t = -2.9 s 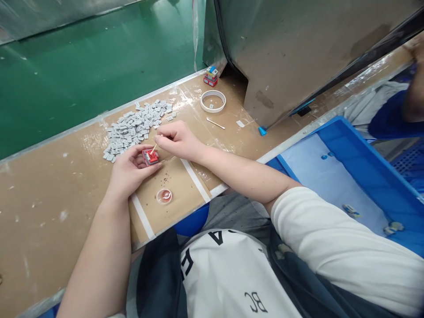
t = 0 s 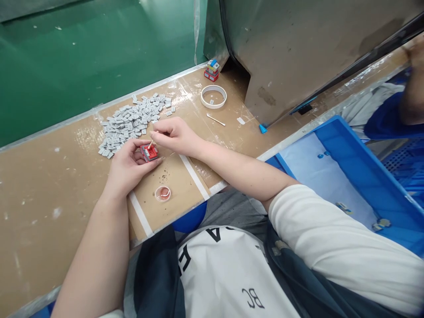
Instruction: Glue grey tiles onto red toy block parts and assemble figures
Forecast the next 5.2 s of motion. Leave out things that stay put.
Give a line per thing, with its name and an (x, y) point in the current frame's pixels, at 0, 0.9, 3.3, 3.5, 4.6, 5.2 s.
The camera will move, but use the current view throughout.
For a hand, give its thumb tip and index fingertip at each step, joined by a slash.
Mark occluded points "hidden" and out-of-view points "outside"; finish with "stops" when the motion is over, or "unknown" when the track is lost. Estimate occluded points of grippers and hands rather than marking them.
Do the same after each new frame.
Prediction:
red toy block body: (150, 153) (150, 152) (133, 144) (130, 148) (134, 162) (104, 164)
blue, white and yellow toy part: hidden hidden (280, 154) (178, 136) (150, 156) (164, 152)
white cotton glue swab: (151, 144) (152, 145) (161, 187) stops
left hand: (165, 162)/(150, 145) (165, 161)/(150, 145) (151, 145)/(142, 130) (149, 152)/(133, 136) (117, 137)/(138, 167) (100, 154)/(119, 168)
right hand: (148, 132)/(167, 137) (148, 132)/(166, 137) (279, 159)/(251, 142) (181, 141)/(170, 126) (141, 163)/(126, 138) (148, 163)/(161, 153)

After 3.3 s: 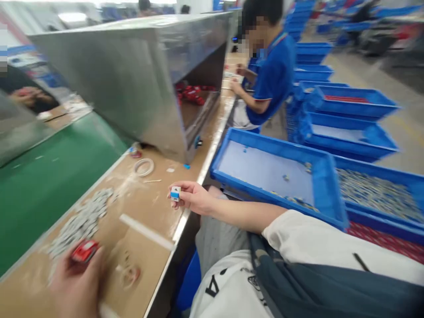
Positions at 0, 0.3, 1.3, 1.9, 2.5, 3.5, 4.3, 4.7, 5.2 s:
red toy block body: (85, 252) (81, 259) (92, 268) (54, 295) (61, 289) (97, 270) (97, 270) (95, 269) (98, 268)
blue, white and yellow toy part: (175, 194) (102, 231) (98, 254) (115, 239) stops
white cotton glue swab: (123, 270) (123, 270) (123, 270) (123, 270) (123, 283) (95, 264) (95, 262) (99, 255) (100, 253)
left hand: (104, 241)/(92, 233) (100, 250)/(84, 244) (65, 257)/(99, 270) (46, 288)/(73, 287) (44, 280)/(75, 282) (88, 262)/(103, 262) (88, 261)/(105, 263) stops
right hand: (180, 196)/(170, 190) (109, 230)/(107, 219) (95, 265)/(76, 252) (107, 258)/(120, 239) (121, 281)/(139, 258) (91, 257)/(121, 242) (92, 252)/(121, 239) (95, 243)/(122, 234) (93, 242)/(122, 232)

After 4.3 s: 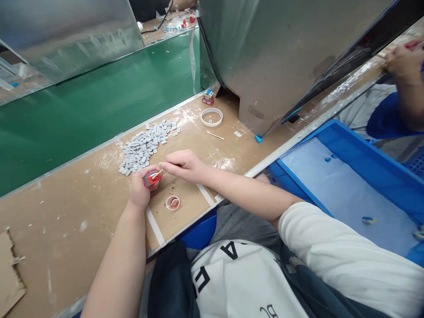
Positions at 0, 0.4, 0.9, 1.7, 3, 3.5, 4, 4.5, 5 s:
red toy block body: (152, 179) (151, 178) (154, 179) (149, 176) (128, 172) (135, 172) (152, 174) (157, 176) (156, 161)
blue, white and yellow toy part: (174, 163) (174, 163) (174, 163) (174, 163) (174, 163) (170, 168) (158, 169) (161, 175) (151, 152)
white cotton glue swab: (158, 174) (161, 170) (163, 169) (158, 175) (171, 200) stops
left hand: (149, 169)/(158, 179) (150, 169)/(159, 178) (150, 170)/(159, 180) (148, 169)/(155, 174) (123, 161)/(139, 170) (126, 162)/(141, 169) (139, 161)/(156, 174) (147, 164)/(159, 174) (149, 166)/(149, 149)
right hand: (159, 165)/(179, 169) (163, 159)/(182, 165) (162, 157)/(182, 163) (155, 181)/(172, 179) (169, 199)/(187, 189) (168, 172)/(173, 164) (161, 177)/(162, 165) (162, 178)/(164, 174) (159, 169)/(152, 148)

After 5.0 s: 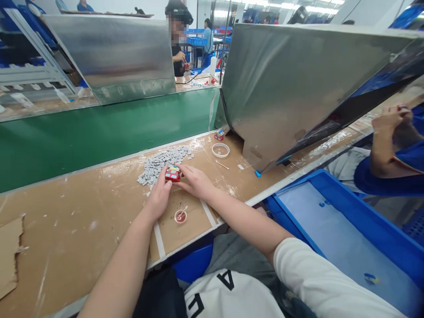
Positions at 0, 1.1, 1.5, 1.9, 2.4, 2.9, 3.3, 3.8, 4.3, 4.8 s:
red toy block body: (173, 177) (176, 204) (174, 200) (178, 207) (178, 209) (178, 210) (177, 208) (179, 204) (182, 203) (187, 202)
blue, white and yellow toy part: (174, 169) (180, 192) (179, 188) (185, 194) (184, 196) (183, 197) (183, 195) stops
left hand: (168, 180)/(170, 166) (185, 206)/(168, 206) (183, 199)/(166, 202) (189, 207)/(176, 203) (188, 208)/(177, 203) (187, 209)/(176, 203) (187, 208)/(178, 203) (188, 202)/(175, 203) (187, 202)/(174, 203) (187, 206)/(174, 205)
right hand: (174, 184)/(172, 166) (174, 211)/(187, 198) (172, 207)/(186, 194) (174, 216)/(192, 199) (175, 219)/(191, 200) (176, 222)/(189, 202) (174, 216)/(191, 199) (172, 215)/(191, 196) (176, 215)/(192, 197) (183, 212)/(195, 200)

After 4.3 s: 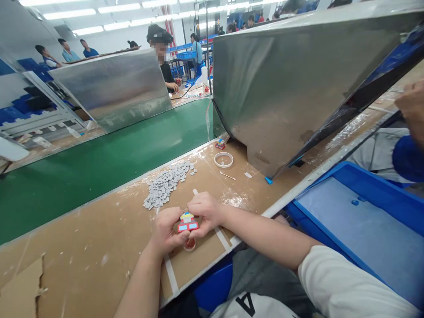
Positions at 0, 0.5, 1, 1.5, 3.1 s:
red toy block body: (188, 226) (193, 224) (191, 225) (181, 213) (151, 130)
blue, white and yellow toy part: (187, 216) (190, 215) (189, 216) (178, 203) (149, 127)
left hand: (190, 230)/(179, 229) (192, 233)/(179, 229) (192, 231)/(181, 229) (180, 217)/(176, 198) (171, 200)/(172, 201)
right hand: (183, 240)/(198, 217) (189, 239)/(201, 221) (187, 241)/(200, 217) (181, 225)/(178, 205) (158, 143)/(157, 142)

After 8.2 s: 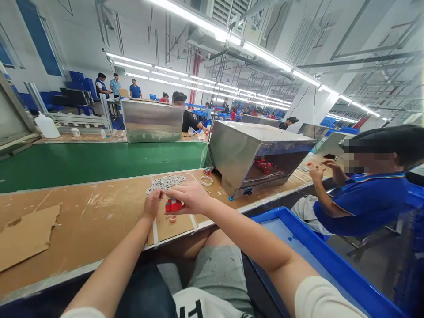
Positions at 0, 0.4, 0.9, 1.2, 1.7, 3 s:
red toy block body: (174, 207) (163, 194) (164, 202) (168, 197) (167, 202) (168, 207)
blue, white and yellow toy part: hidden (163, 187) (164, 196) (168, 192) (166, 197) (167, 203)
right hand: (165, 215)/(166, 197) (158, 199)/(159, 183) (164, 208)/(169, 200) (167, 203)/(172, 197) (165, 210)/(171, 203) (168, 212)/(167, 207)

